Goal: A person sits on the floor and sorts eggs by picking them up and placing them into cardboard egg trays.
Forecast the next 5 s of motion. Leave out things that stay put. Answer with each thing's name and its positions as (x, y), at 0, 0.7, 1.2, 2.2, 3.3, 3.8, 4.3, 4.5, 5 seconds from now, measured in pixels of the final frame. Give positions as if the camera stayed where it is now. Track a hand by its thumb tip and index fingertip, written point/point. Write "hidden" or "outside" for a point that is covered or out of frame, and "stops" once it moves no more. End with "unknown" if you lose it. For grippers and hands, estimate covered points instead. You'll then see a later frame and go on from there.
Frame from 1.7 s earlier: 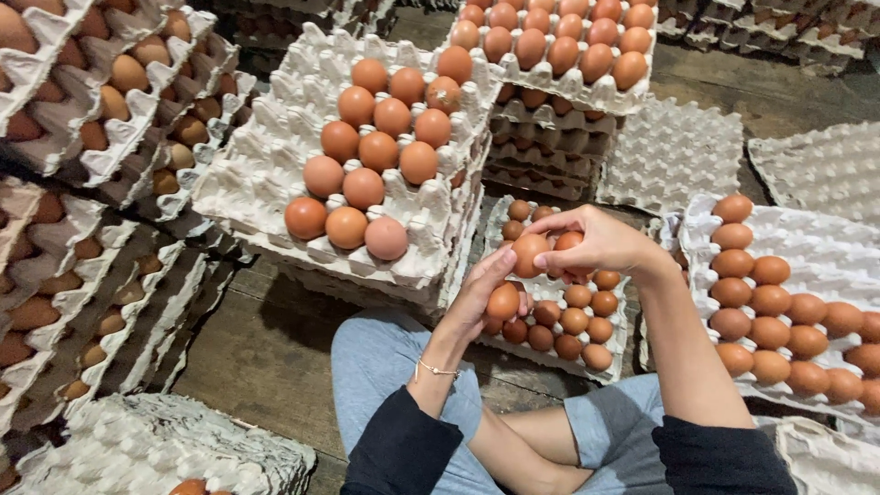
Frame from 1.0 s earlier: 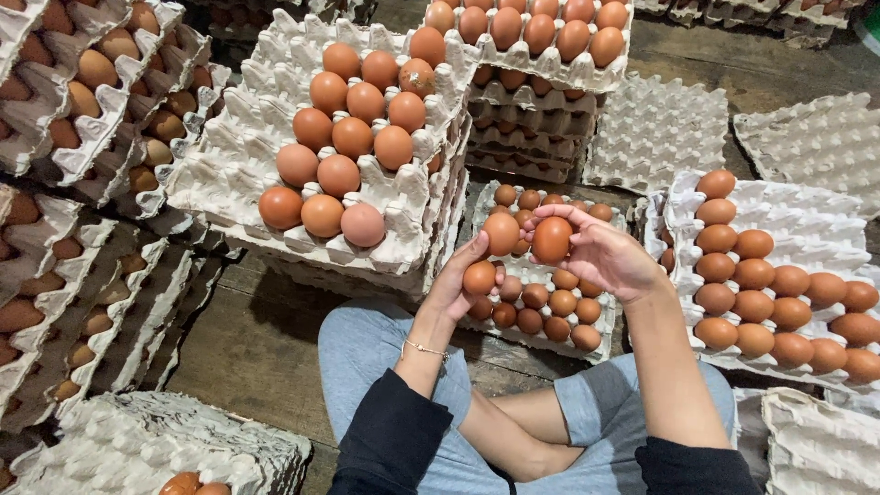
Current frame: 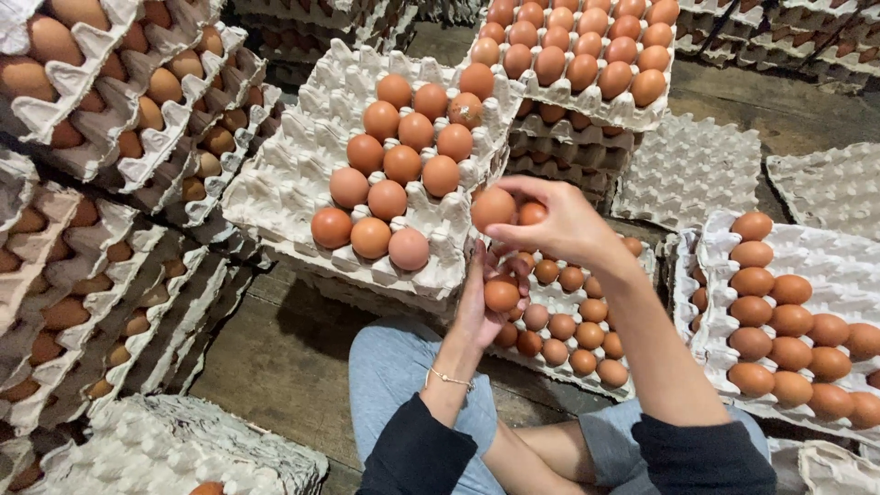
brown egg: (502, 294) (494, 301) (524, 295) (589, 328) (609, 368) (603, 351) (599, 348) (606, 349) (610, 333)
light brown egg: (494, 209) (448, 205) stops
dark brown egg: (532, 214) (506, 228) hidden hidden (692, 346) (677, 334) (682, 333) (682, 349) hidden
pinkish brown egg: (749, 342) (749, 342) (749, 342) (722, 335) (657, 346) (640, 324) (639, 322) (643, 326) (739, 321)
left hand: (478, 241)/(512, 244) (490, 274)/(495, 278) (517, 275)/(525, 274) (590, 303)/(596, 305) (643, 344)/(651, 340) (624, 324)/(635, 314) (623, 322)/(635, 309) (634, 323)/(647, 317) (604, 288)/(637, 318)
right hand: (492, 241)/(491, 192) (476, 235)/(468, 192) (807, 338)/(805, 327) (707, 342)/(734, 329) (668, 362)/(649, 333) (713, 321)/(676, 294) (727, 327)/(673, 297) (676, 335)/(665, 306) (713, 328)/(746, 310)

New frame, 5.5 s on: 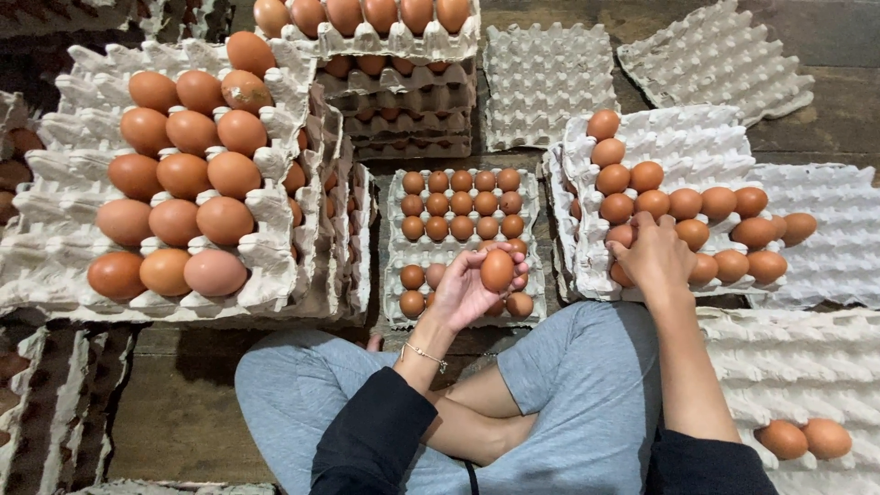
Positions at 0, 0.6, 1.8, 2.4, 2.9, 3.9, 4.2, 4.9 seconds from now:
brown egg: (496, 269) (398, 247) hidden (207, 58) stops
dark brown egg: hidden (519, 262) hidden (509, 255) (511, 272) (497, 260) (489, 266) (469, 285)
brown egg: (461, 278) (461, 278) (461, 278) (461, 278) (461, 278) (454, 251) (458, 252) (469, 254)
left hand: (483, 251)/(509, 242) (404, 254)/(402, 212) (289, 89)/(263, 60) (473, 231)/(462, 208) (415, 269)/(405, 254) (452, 254)/(454, 247) (450, 232)/(464, 238) (454, 242)/(485, 254)
right hand: (614, 248)/(634, 229) (518, 231)/(504, 232) unknown

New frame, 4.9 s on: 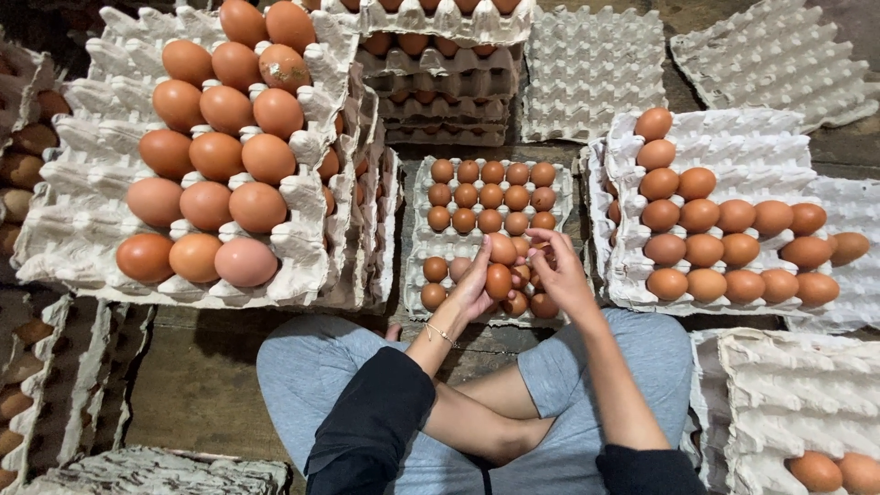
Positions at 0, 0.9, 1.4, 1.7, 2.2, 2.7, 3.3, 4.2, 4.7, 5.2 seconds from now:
dark brown egg: (498, 281) (501, 286) (504, 277) (507, 277) (512, 269) (466, 240) (74, 193) (105, 227) stops
brown egg: (500, 249) (753, 199) (742, 186) (722, 196) (728, 180) stops
left hand: (486, 235)/(517, 250) (505, 258)/(513, 264) (503, 261)/(511, 255) (506, 264)/(514, 256) (508, 252)/(520, 252) (476, 233)/(473, 212) (124, 198)/(64, 151) (285, 243)/(289, 218) (466, 225)/(459, 210) (438, 248)/(436, 231)
right hand: (525, 255)/(522, 233) (736, 201)/(765, 175) (727, 194)/(747, 169) (714, 206)/(729, 178) (762, 211)/(783, 177) (524, 238)/(512, 223) (489, 248)/(474, 235) (525, 228)/(512, 220) (567, 243)/(554, 227) (569, 254)/(559, 236)

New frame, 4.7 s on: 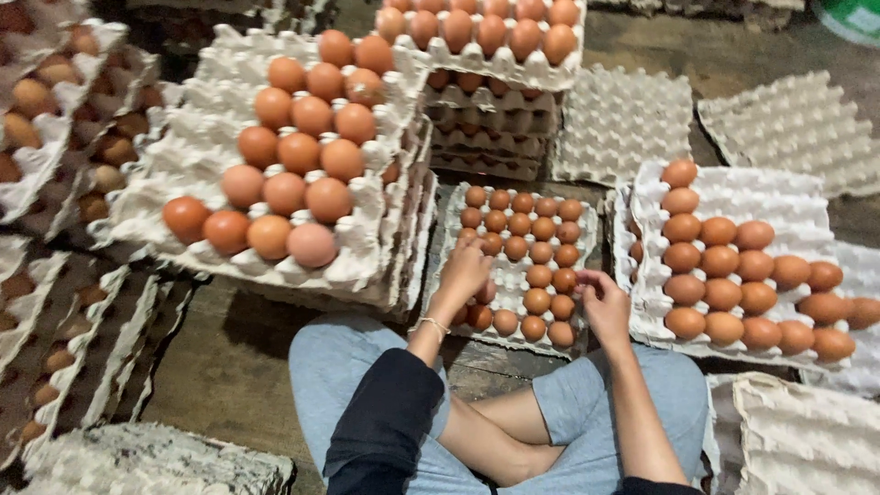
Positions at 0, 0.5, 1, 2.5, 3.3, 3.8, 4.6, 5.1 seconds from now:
pale tan egg: (540, 252) (540, 252) (540, 252) (540, 252) (550, 255) (615, 301) outside outside
left hand: (491, 261)/(486, 246) (462, 280)/(461, 263) (472, 287)/(470, 271) (502, 287)/(505, 281) (502, 288)/(506, 282) (501, 293)/(505, 288) stops
right hand: (588, 290)/(577, 273) (589, 300)/(580, 282) (552, 315)/(559, 297) (550, 295)/(558, 283) (544, 266)/(555, 247) (618, 307)/(612, 277) outside outside

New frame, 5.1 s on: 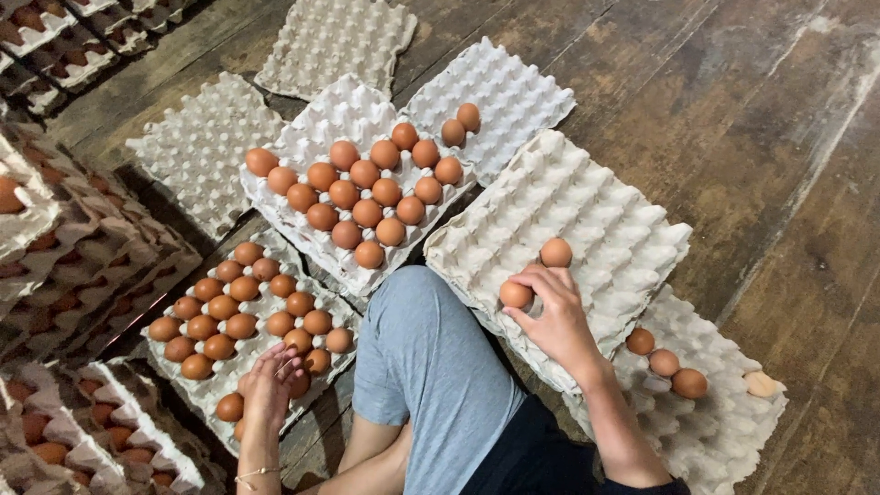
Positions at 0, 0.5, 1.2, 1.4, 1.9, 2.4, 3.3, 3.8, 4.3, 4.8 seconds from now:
pale tan egg: (555, 253) (555, 253) (555, 253) (555, 253) (556, 255) (559, 256) (593, 229) (577, 231) (600, 225) (600, 225)
light brown egg: (539, 258) (539, 258) (548, 271) (546, 270) (561, 255) stops
left hand: (276, 355)/(282, 345) (277, 354)/(284, 345) (278, 356)/(285, 347) (277, 356)/(287, 346) (277, 357)/(286, 347) (279, 356)/(287, 347) (276, 352)/(288, 344) (279, 356)/(288, 347) (218, 375)/(215, 364) (204, 412)/(201, 403)
right hand: (509, 312)/(514, 283) (561, 293)/(550, 264) (545, 288)/(557, 260) (543, 290)/(554, 260) (551, 270)/(557, 236) (555, 275)/(562, 241) (578, 248)/(588, 216) (580, 238)/(577, 217) (352, 288)/(331, 280) (273, 348)/(253, 349)

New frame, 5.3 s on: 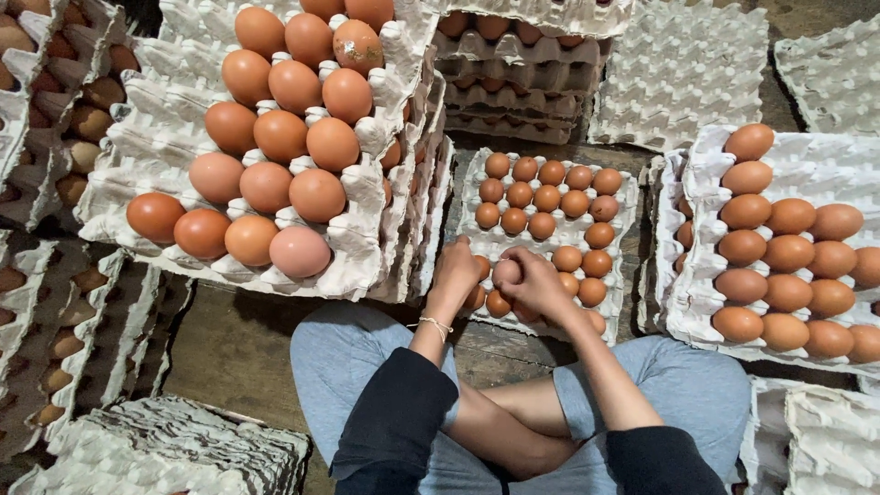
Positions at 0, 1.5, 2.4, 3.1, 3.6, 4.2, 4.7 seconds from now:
pale pinkish egg: (507, 272) (548, 267) (563, 256) (565, 251) (557, 248) (511, 225) (465, 236)
orange-brown egg: (745, 212) (755, 213) (613, 268) (610, 266) (681, 237) (765, 217) (756, 273)
left hand: (476, 258)/(466, 244) (545, 247)/(567, 247) (550, 238)/(577, 227) (538, 224)/(577, 219) (547, 235)/(574, 227) (493, 208)/(520, 207) (428, 226)/(461, 223)
right hand: (507, 287)/(506, 258) (722, 225)/(774, 212) (619, 271)/(609, 242) (624, 261)/(608, 237) (671, 236)/(680, 210) (740, 211)/(786, 203) (375, 221)/(354, 178)

